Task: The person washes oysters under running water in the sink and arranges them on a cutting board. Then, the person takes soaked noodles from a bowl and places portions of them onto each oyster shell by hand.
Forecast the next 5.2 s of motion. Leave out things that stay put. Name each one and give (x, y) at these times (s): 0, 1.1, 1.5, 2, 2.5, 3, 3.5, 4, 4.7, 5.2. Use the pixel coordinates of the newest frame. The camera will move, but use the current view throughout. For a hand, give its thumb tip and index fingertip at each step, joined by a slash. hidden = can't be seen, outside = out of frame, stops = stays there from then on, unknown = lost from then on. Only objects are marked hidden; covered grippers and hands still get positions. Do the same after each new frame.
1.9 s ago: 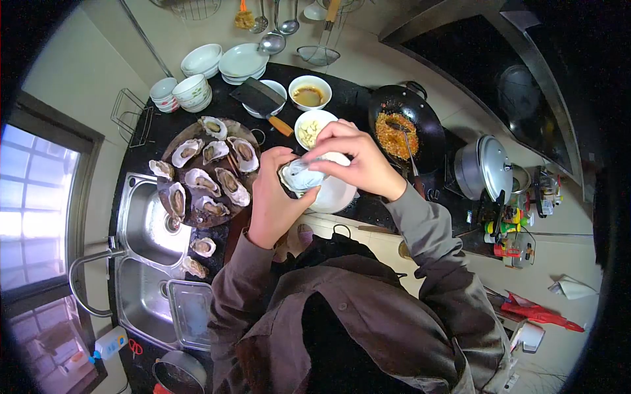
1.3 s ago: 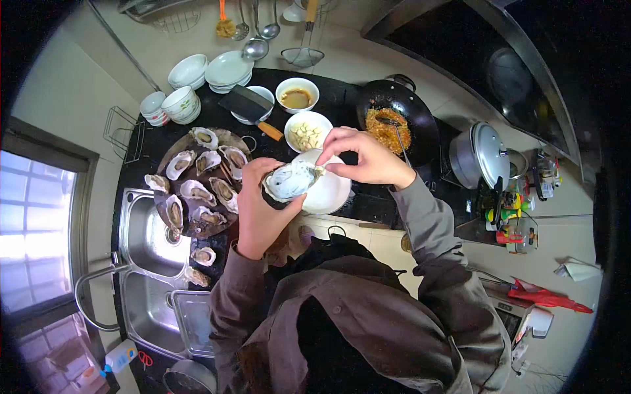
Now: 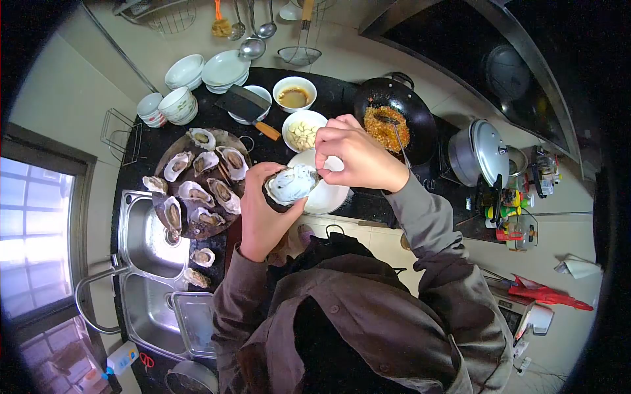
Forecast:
oyster on the half shell: (291, 184) (291, 188) (290, 189) (288, 194) (287, 196) (284, 197) (282, 197) (280, 199) (272, 209) (275, 212)
portion of translucent noodles: (293, 183) (293, 187) (292, 188) (290, 193) (289, 195) (285, 197) (281, 200) (280, 202) (271, 210) (273, 217)
left hand: (299, 196)/(275, 166) (303, 199)/(279, 173) (303, 200)/(276, 174) (304, 202)/(274, 178) (304, 204)/(272, 180) (300, 204)/(265, 180) (296, 208)/(261, 183) (295, 210)/(260, 187) (288, 218)/(249, 197) (293, 223)/(257, 200)
right hand: (327, 173)/(330, 166) (330, 176)/(332, 169) (325, 172)/(326, 167) (313, 182)/(308, 175) (313, 188)/(306, 179) (308, 196)/(292, 182) (314, 202)/(295, 188) (322, 207)/(306, 194) (308, 213)/(291, 199) (293, 227)/(276, 213)

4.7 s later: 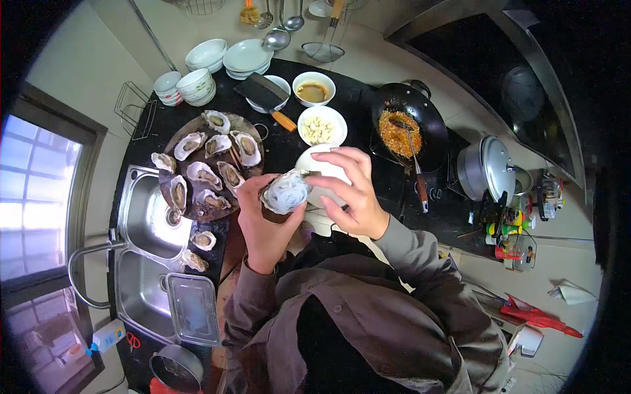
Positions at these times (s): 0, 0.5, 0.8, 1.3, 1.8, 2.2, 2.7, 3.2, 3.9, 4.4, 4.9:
oyster on the half shell: (287, 192) (291, 195) (294, 195) (294, 189) (294, 191) (289, 181) (283, 156) stops
portion of translucent noodles: (286, 194) (289, 200) (292, 199) (293, 190) (293, 192) (288, 182) (283, 157) stops
left hand: (302, 204)/(266, 178) (306, 209)/(274, 181) (308, 207)/(278, 179) (305, 199)/(281, 176) (308, 196)/(282, 174) (298, 188)/(279, 168) (288, 161)/(275, 149) (289, 164)/(277, 155) (282, 185)/(275, 176) (296, 190)/(295, 182) (316, 177)/(315, 161)
right hand: (324, 200)/(309, 183) (307, 212)/(292, 195) (311, 207)/(295, 190) (329, 186)/(318, 166) (305, 194)/(297, 183) (310, 189)/(300, 173) (354, 189)/(350, 168) (345, 190)/(342, 177) (327, 186)/(330, 180) (325, 185)/(327, 181) (343, 167)/(344, 165)

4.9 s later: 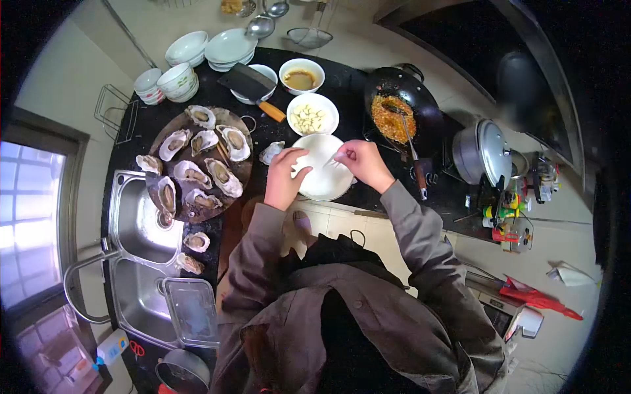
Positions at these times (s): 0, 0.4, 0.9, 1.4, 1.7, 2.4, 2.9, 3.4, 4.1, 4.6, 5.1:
portion of translucent noodles: (335, 158) (358, 135) (386, 116) (345, 133) (351, 119) (370, 97) (373, 103) (328, 125) (222, 108) (228, 127) (238, 141)
left hand: (311, 170)/(308, 153) (343, 170)/(345, 155) (338, 169)/(335, 167) (360, 126)/(359, 130) (367, 100)/(365, 109) (346, 156)/(347, 155) (313, 161)/(315, 162) (316, 111)/(325, 105) (199, 147)/(200, 140) (209, 145)/(209, 141) (207, 151)/(207, 149)
right hand: (338, 158)/(340, 155) (375, 133)/(374, 130) (429, 115)/(421, 109) (359, 137)/(354, 135) (355, 132)/(349, 133) (382, 80)/(380, 87) (395, 70)/(387, 73) (311, 131)/(309, 129) (211, 102)/(210, 104) (215, 123)/(216, 125) (227, 140)/(228, 138)

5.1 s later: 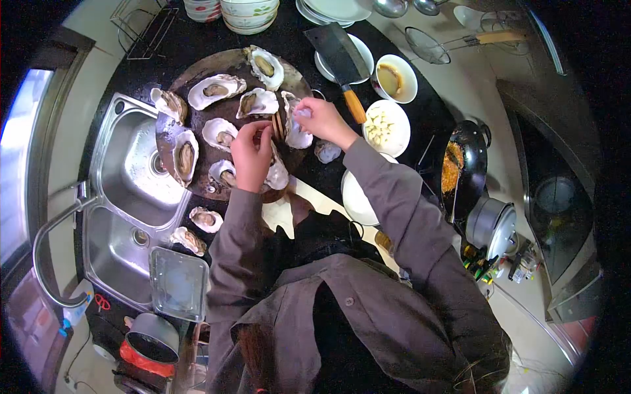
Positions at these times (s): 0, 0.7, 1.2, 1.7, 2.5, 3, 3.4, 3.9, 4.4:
portion of translucent noodles: hidden hidden hidden hidden (415, 210) (452, 218) (490, 260) (462, 235) (510, 274)
left hand: (268, 128)/(268, 124) (289, 131)/(292, 123) (291, 137)/(298, 122) (324, 167)/(328, 159) (398, 213)/(400, 203) (372, 197)/(369, 193) (374, 185)/(379, 178) (445, 234)/(448, 228) (367, 199)/(371, 189)
right hand: (294, 119)/(294, 115) (311, 121)/(304, 110) (315, 120)/(305, 112) (368, 185)/(372, 181) (431, 219)/(430, 215) (496, 256)/(492, 253) (512, 270)/(511, 266) (479, 245)/(477, 243) (540, 285)/(535, 282)

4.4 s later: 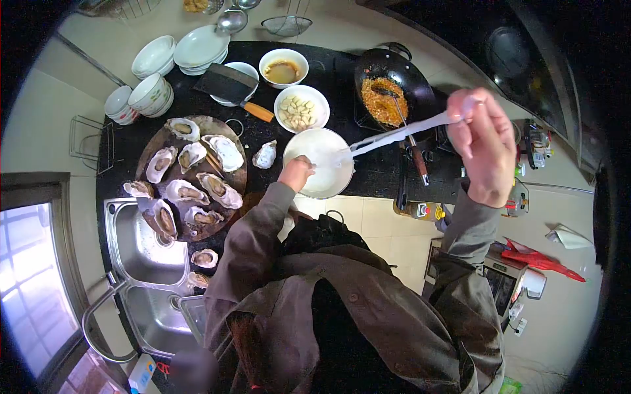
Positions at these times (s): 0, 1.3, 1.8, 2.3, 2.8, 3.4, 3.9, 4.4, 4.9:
portion of translucent noodles: (414, 128) (370, 130) (388, 113) (467, 108) (526, 100) (423, 93) (202, 165) (216, 192) (214, 195)
left hand: (316, 174)/(314, 164) (365, 122)/(375, 117) (351, 156)/(352, 153) (316, 169)/(315, 171) (314, 169)/(312, 161) (339, 138)/(348, 132) (191, 169)/(201, 167) (205, 184)/(209, 185) (196, 178)/(200, 175)
right hand: (476, 107)/(462, 108) (356, 142)/(349, 135) (398, 118)/(388, 110) (514, 107)/(500, 86) unknown

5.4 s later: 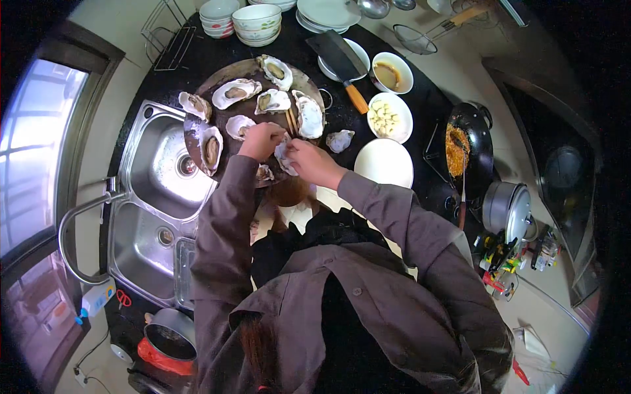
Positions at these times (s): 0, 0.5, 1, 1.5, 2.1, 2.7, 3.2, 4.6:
portion of translucent noodles: hidden hidden hidden hidden hidden (422, 178) (524, 201) (542, 194)
left hand: (279, 137)/(282, 136) (271, 140)/(278, 132) (295, 185)/(297, 166) (294, 183)/(290, 165) (353, 166)/(357, 160) (410, 186)/(409, 179) (393, 179)/(392, 178) (409, 187)/(411, 188)
right hand: (294, 162)/(289, 155) (293, 144)/(287, 138) (293, 149)/(286, 146) (294, 150)/(287, 144) (373, 176)/(378, 171) (431, 183)/(432, 180) (533, 208)/(533, 203) (576, 216)/(576, 201)

